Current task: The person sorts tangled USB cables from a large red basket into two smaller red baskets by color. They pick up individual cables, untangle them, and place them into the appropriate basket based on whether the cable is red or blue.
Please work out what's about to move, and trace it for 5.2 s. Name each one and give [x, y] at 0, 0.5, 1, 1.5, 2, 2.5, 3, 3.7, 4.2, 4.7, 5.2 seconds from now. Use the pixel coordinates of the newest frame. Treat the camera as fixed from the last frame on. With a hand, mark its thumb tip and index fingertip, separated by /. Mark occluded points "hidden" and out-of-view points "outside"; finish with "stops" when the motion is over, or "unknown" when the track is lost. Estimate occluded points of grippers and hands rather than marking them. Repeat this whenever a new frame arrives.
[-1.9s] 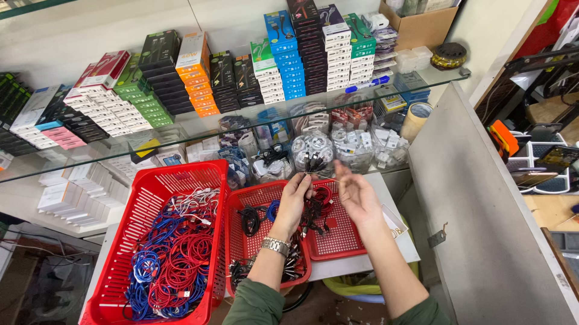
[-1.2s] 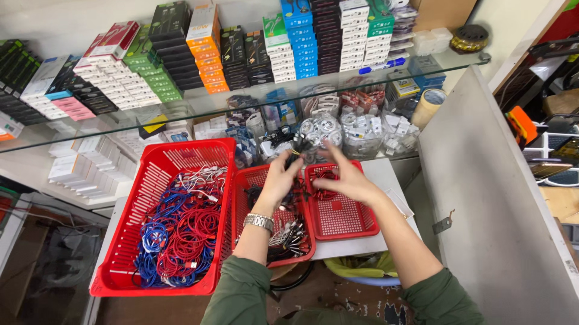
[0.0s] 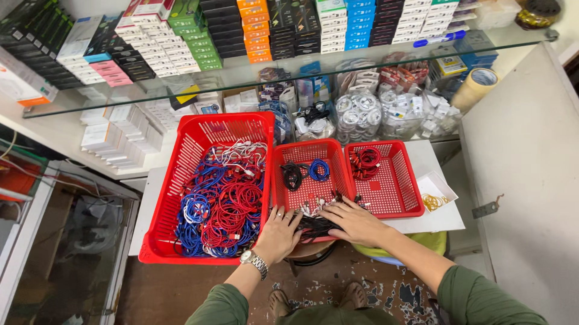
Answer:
bundle of black cables: [315, 226] [311, 225] [314, 209] stops
bundle of short white cables: [235, 155] [235, 155] [235, 155] [227, 156] [224, 160] [205, 164] [199, 177] [215, 164] [194, 176] [188, 184] [211, 162]
left hand: [301, 232]/[299, 212] [295, 212]/[296, 205] [251, 182]/[255, 179] [209, 169]/[215, 168] [215, 164]/[226, 169] [202, 151]/[212, 150] [196, 160]/[209, 170] [210, 150]/[217, 155] [194, 156]/[206, 163] [188, 168]/[196, 168] [212, 140]/[219, 150]
right hand: [329, 234]/[320, 210] [322, 196]/[322, 192] [265, 176]/[265, 174] [238, 157]/[239, 150] [227, 156]/[230, 151] [205, 168]/[210, 169] [241, 165]/[247, 165] [231, 153]/[231, 161] [217, 150]/[217, 150] [243, 156]/[245, 157] [211, 141]/[214, 139]

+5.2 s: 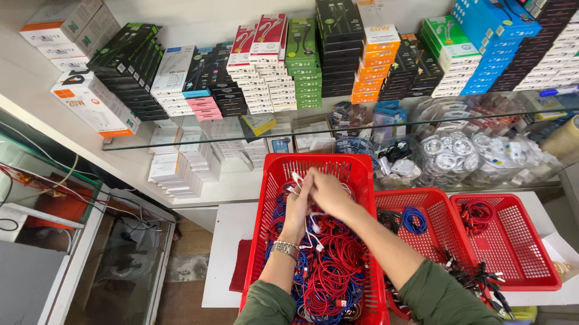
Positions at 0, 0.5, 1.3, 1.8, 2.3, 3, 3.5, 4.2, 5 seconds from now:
bundle of short white cables: [304, 206] [276, 221] [280, 215] [297, 202] [292, 212] [288, 220] [275, 216] [287, 217] [307, 223]
coiled white cable: hidden [336, 196] [336, 196] [336, 196] [336, 196] [336, 196] [336, 196] [320, 190] [335, 194]
left hand: [307, 181]/[313, 192] [250, 194]/[260, 202] [273, 191]/[280, 200] [300, 180]/[303, 190] [291, 189]/[298, 197] [264, 190]/[279, 187] [257, 183]/[268, 190] [282, 187]/[291, 195] [315, 191]/[318, 197]
right hand: [308, 183]/[310, 180] [311, 234]/[305, 227] [319, 190]/[320, 186] [308, 183]/[313, 184] [322, 177]/[319, 181] [331, 225]/[328, 226] [327, 210]/[323, 214] [335, 196]/[338, 190] [344, 177]/[338, 179]

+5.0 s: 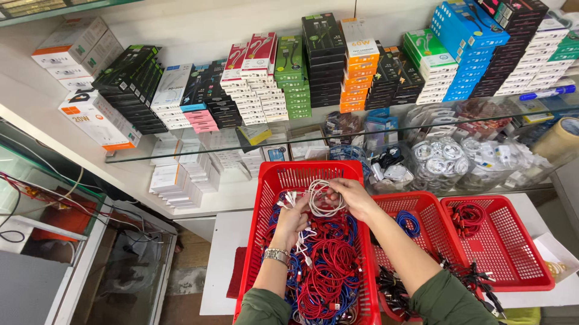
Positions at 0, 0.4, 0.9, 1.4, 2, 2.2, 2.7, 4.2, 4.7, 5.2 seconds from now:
bundle of short white cables: [299, 226] [284, 228] [279, 227] [282, 226] [295, 220] [290, 220] [270, 233] [260, 227] [271, 232] [276, 237]
coiled white cable: [325, 198] [290, 197] [296, 197] stops
left hand: [305, 195]/[309, 201] [279, 199]/[294, 203] [276, 201]/[290, 206] [280, 198]/[288, 199] [290, 194]/[304, 197] [280, 194]/[292, 198] [248, 209]/[258, 203] [233, 192]/[244, 197] [258, 198]/[268, 205] [263, 201]/[276, 207]
right hand: [334, 181]/[328, 184] [305, 189]/[299, 193] [323, 197]/[322, 196] [327, 185]/[332, 184] [329, 196]/[328, 192] [327, 209]/[325, 204] [301, 245]/[299, 243] [281, 226]/[275, 220] [335, 200]/[334, 195] [333, 166]/[338, 171]

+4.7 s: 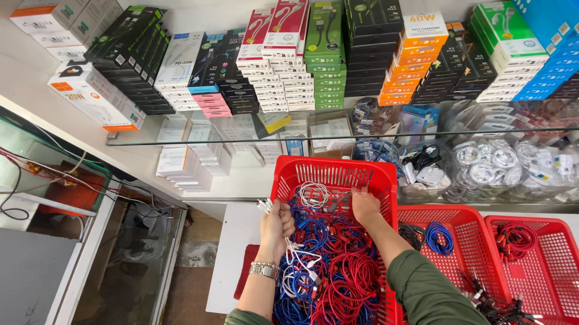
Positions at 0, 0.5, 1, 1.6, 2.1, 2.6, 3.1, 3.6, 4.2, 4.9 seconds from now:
bundle of short white cables: [288, 239] [294, 245] [301, 251] [290, 243] [258, 240] [251, 235] [252, 231] [259, 226] [264, 220] [262, 227]
coiled white cable: [313, 194] [313, 194] [313, 194] [313, 194] [313, 194] [313, 194] [313, 194] [340, 201] [335, 198] [335, 198]
left hand: [276, 199]/[287, 209] [281, 203]/[295, 211] [285, 215]/[306, 210] [263, 218]/[277, 228] [230, 205]/[244, 222] [220, 199]/[235, 217] [225, 197]/[239, 213] [236, 191]/[248, 207] [248, 188]/[257, 206] [243, 193]/[254, 209]
right hand: [359, 200]/[357, 194] [365, 167]/[369, 173] [354, 187]/[344, 191] [332, 236]/[326, 238] [339, 215]/[346, 202] [345, 233]/[355, 222] [320, 259]/[321, 252] [353, 195]/[352, 192] [327, 211]/[325, 205] [357, 209]/[355, 189]

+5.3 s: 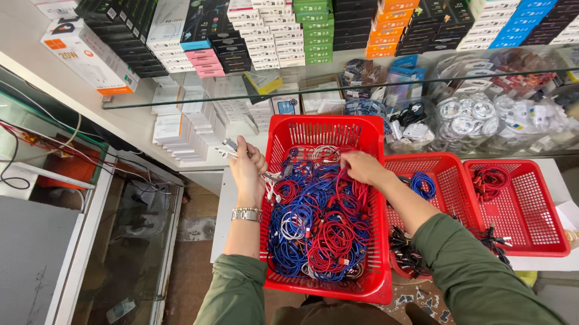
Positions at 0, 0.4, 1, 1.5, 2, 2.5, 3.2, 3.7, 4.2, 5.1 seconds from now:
bundle of short white cables: [258, 172] [319, 155] [341, 183] [364, 182] [433, 188] [488, 197] [483, 198] [487, 185] [447, 168] [412, 157]
yellow rubber band: hidden hidden hidden hidden hidden hidden [574, 243] outside [557, 166] [493, 181]
left hand: [238, 136]/[250, 152] [337, 162]/[340, 159] [367, 170]/[369, 184] [392, 178]/[398, 187] [474, 193]/[486, 216] [576, 192]/outside [570, 188]/[577, 199] [566, 178]/[578, 186] [514, 182]/[515, 192] [460, 167]/[471, 173]
right hand: [347, 176]/[340, 168] [325, 176]/[321, 142] [360, 153]/[350, 158] [385, 168]/[393, 166] [493, 194]/[498, 195] outside [576, 227]/[578, 217] outside [576, 173]/[561, 147] [544, 170]/[524, 157]

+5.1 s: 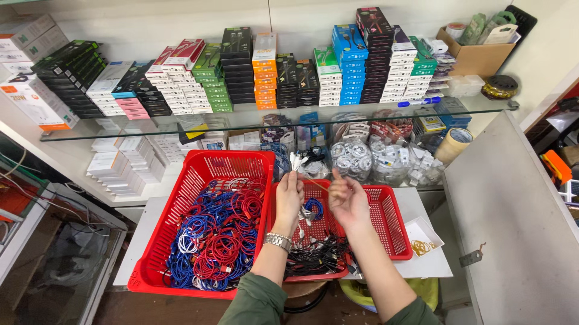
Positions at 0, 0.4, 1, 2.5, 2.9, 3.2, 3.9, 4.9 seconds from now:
bundle of short white cables: [296, 181] [296, 190] [286, 195] [308, 257] [317, 262] stops
coiled red cable: [249, 204] [249, 204] [249, 204] [249, 204] [249, 204] [249, 204] [249, 204] [222, 198]
yellow rubber band: [317, 184] [309, 184] [299, 190] hidden hidden hidden hidden hidden
left hand: [293, 174]/[304, 179] [301, 193]/[301, 188] [283, 187]/[290, 190] [295, 266]/[293, 234] [290, 267]/[293, 240] [292, 269]/[291, 240] [226, 214]/[227, 213] [196, 165]/[199, 167]
right hand: [346, 174]/[333, 166] [316, 179]/[307, 171] [325, 178]/[312, 165] [322, 257]/[303, 240] [339, 252]/[321, 234] [329, 254]/[320, 233] [274, 210]/[276, 203] [234, 181]/[236, 186]

